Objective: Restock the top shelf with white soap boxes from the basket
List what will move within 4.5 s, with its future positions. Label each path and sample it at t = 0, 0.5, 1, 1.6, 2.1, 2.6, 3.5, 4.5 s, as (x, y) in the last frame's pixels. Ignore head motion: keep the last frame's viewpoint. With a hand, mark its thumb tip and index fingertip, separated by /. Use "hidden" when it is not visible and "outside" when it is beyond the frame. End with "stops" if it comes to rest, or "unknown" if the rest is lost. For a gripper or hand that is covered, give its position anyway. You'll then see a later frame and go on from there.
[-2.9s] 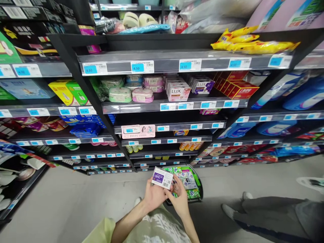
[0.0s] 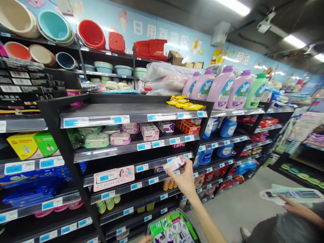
white and purple LUX soap box: (175, 164) (169, 128) (169, 128) (173, 129) stops
pair of white and purple LUX soap boxes: hidden hidden hidden hidden hidden (169, 225) (169, 225) (171, 235)
right hand: (167, 170)/(178, 157) (164, 131)/(174, 124) (162, 132)/(175, 124) (175, 180)/(177, 175) outside outside outside outside

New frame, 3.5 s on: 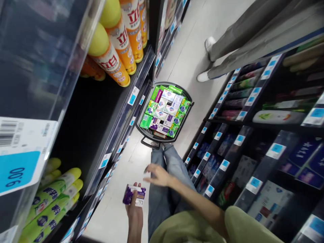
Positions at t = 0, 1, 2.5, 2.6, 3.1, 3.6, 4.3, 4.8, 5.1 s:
white and purple LUX soap box: (134, 196) (141, 196) (126, 177) (129, 172) (130, 182) (126, 187) (142, 192) (117, 214) (117, 213)
left hand: (136, 188)/(133, 185) (142, 188)/(140, 184) unknown
right hand: (145, 179)/(145, 172) (165, 134)/(171, 128) unknown

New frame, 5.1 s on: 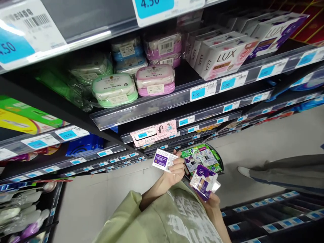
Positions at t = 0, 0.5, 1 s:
white and purple LUX soap box: (165, 161) (163, 161) (171, 167)

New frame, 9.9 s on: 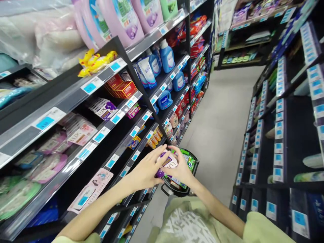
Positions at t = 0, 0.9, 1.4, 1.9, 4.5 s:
pair of white and purple LUX soap boxes: (167, 164) (153, 161) (156, 182) (157, 180) hidden
left hand: (163, 181)/(170, 151) (152, 164)/(150, 151) (163, 188)/(160, 170) (153, 184)/(151, 167) (161, 196)/(164, 194)
right hand: (162, 169)/(168, 149) (159, 160)/(154, 150) (166, 176)/(166, 170) (157, 179)/(157, 172) (166, 150)/(167, 152)

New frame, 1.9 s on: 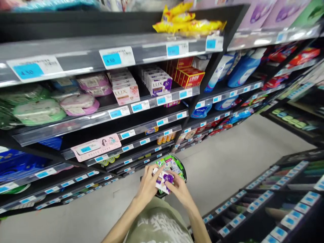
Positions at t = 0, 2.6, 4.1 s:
left hand: (154, 179)/(165, 166) (149, 189)/(152, 189) (168, 170)/(170, 171)
right hand: (166, 181)/(165, 172) (186, 159)/(182, 160) (172, 171)/(173, 167)

